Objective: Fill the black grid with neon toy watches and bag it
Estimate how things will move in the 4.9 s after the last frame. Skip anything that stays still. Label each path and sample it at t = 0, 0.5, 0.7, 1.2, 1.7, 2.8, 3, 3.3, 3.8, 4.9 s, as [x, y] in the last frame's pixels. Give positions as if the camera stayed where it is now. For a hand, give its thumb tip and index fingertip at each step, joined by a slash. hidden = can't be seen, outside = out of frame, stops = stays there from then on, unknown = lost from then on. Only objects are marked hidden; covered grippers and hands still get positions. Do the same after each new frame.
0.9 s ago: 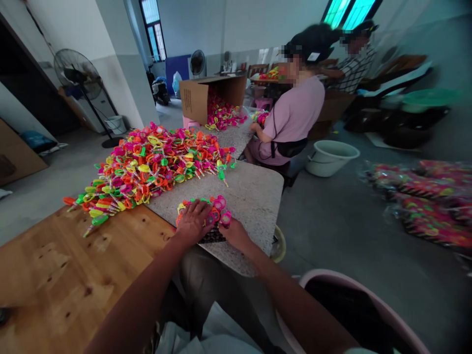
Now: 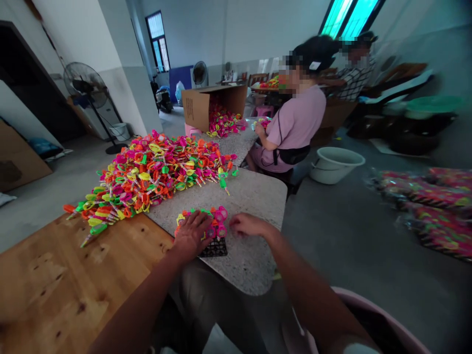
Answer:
black plastic grid: [213, 245] [213, 245] [213, 245] [213, 245] [215, 247] [198, 227] stops
green toy watch: [223, 182] [224, 186] [241, 197] [235, 224] [231, 223] [209, 200] stops
yellow toy watch: hidden hidden hidden hidden hidden hidden hidden [234, 201] [207, 229] [183, 231]
left hand: [210, 237]/[212, 220] [212, 238]/[214, 218] [217, 237]/[219, 217] [219, 236]/[221, 220] [219, 235]/[219, 222] [200, 213]/[200, 201] [196, 214]/[196, 202] [167, 228]/[162, 217] [181, 236]/[180, 226] [181, 228]/[185, 220]
right hand: [231, 225]/[230, 229] [228, 193]/[230, 195] [231, 207]/[231, 211] [224, 236]/[224, 240] [224, 238]/[222, 240] [221, 209]/[217, 204] [218, 205]/[219, 206] [227, 212]/[227, 216] [197, 238]/[196, 238] [203, 253]/[202, 261]

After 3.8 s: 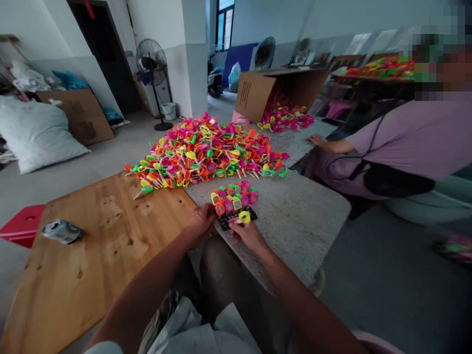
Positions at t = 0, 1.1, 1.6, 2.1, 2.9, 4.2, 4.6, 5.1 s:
yellow toy watch: [244, 217] [219, 213] stops
pink toy watch: hidden hidden [252, 166] [260, 172] [232, 207] [230, 208] stops
left hand: [214, 216]/[214, 207] [215, 209]/[220, 203] stops
right hand: [231, 223]/[229, 223] [235, 238]/[232, 244] [247, 174]/[249, 178] [260, 185]/[262, 188] [225, 215]/[224, 222] [223, 215]/[223, 218] stops

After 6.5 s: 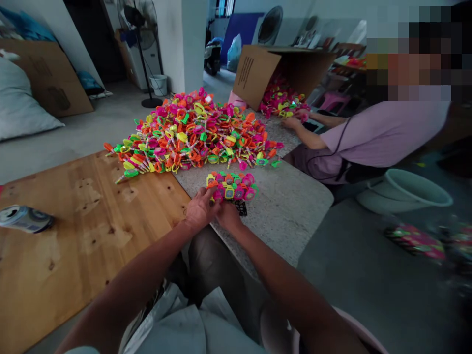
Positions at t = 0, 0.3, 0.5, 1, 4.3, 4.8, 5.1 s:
green toy watch: hidden hidden hidden hidden hidden [244, 199] [228, 198]
left hand: [218, 200]/[218, 189] [218, 200]/[216, 193] [218, 199]/[216, 193] [218, 198]/[214, 197] [203, 204]/[204, 204] [207, 209]/[208, 208] [208, 210]/[209, 208]
right hand: [214, 207]/[212, 206] [215, 209]/[214, 208] [214, 207]/[213, 206] [215, 207]/[212, 206] [260, 186]/[258, 187] [232, 205]/[230, 212] [216, 209]/[214, 212]

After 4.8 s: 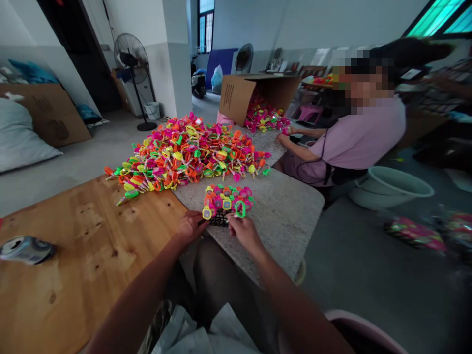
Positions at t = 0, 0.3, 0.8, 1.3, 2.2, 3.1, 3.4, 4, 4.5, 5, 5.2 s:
green toy watch: [240, 208] [226, 210] [219, 215] stops
pink toy watch: hidden hidden hidden hidden hidden [249, 211] [227, 212] [224, 211] stops
left hand: [208, 222]/[208, 221] [208, 223]/[209, 221] [208, 223]/[209, 221] [206, 222]/[206, 223] [205, 222]/[207, 220] [204, 222]/[203, 221] [204, 222]/[204, 221] [205, 222]/[205, 210] [220, 219]/[218, 207] [208, 226]/[202, 207] [206, 230]/[203, 214]
right hand: [230, 215]/[229, 223] [216, 221]/[214, 225] [214, 222]/[214, 224] [258, 199]/[256, 204] [249, 188]/[246, 186] [233, 218]/[232, 218] [219, 219]/[218, 220] [218, 221]/[216, 219] [218, 221]/[215, 217] [241, 233]/[236, 235] [260, 197]/[257, 202]

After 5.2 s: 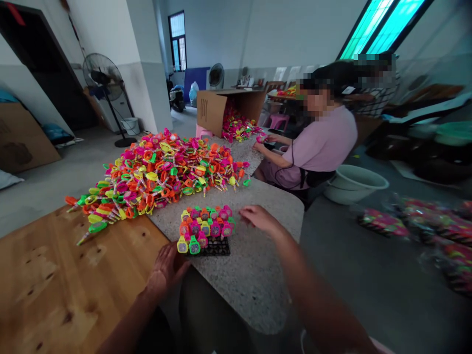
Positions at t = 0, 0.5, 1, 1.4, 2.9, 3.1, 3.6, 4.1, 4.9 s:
pink toy watch: hidden [221, 188] [260, 217] [217, 241] [206, 241] [205, 243] [202, 247] stops
yellow toy watch: hidden hidden [217, 195] [217, 195] [217, 195] [217, 195] [217, 195] [218, 195] [212, 239]
left hand: [186, 262]/[181, 244] [187, 259]/[186, 245] [176, 255]/[175, 241] [198, 250]/[197, 232] [201, 250]/[197, 235] [200, 250]/[197, 234] [195, 250]/[194, 235] [201, 249]/[204, 232] [200, 250]/[204, 238]
right hand: [241, 215]/[239, 220] [223, 190]/[226, 194] [245, 222]/[244, 229] [207, 249]/[206, 254] [201, 249]/[198, 242] [202, 251]/[198, 247] [226, 259]/[225, 267] [220, 204]/[222, 204] [203, 246]/[202, 250]

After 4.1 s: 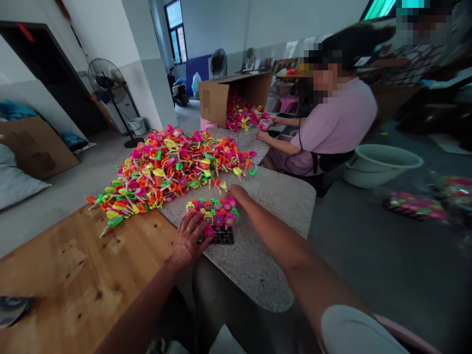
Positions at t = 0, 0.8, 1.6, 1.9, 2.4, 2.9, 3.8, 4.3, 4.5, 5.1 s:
yellow toy watch: [223, 186] [218, 228] [213, 228] [214, 228] [214, 228] [214, 228] [214, 228] [214, 228] [214, 228] hidden
yellow toy watch: [237, 171] [237, 171] [237, 171] [237, 171] [237, 173] [258, 228] [220, 232] [220, 237] [220, 237] hidden
orange toy watch: hidden [216, 183] [216, 183] [216, 183] [216, 183] [216, 183] [216, 183] [216, 183] [216, 183] [258, 216]
left hand: [208, 237]/[210, 221] [207, 237]/[210, 226] [206, 237]/[209, 226] [206, 237]/[209, 225] [206, 236]/[209, 225] [207, 236]/[210, 224] [208, 238]/[209, 225] [206, 238]/[209, 226] [207, 239]/[210, 227] [221, 238]/[226, 231]
right hand: [226, 195]/[228, 194] [211, 235]/[211, 238] [212, 237]/[210, 236] [241, 220]/[241, 227] [239, 181]/[239, 181] [238, 231]/[239, 233] [215, 241]/[214, 242] [237, 193]/[237, 197] [217, 192]/[220, 193] [246, 226]/[245, 233]

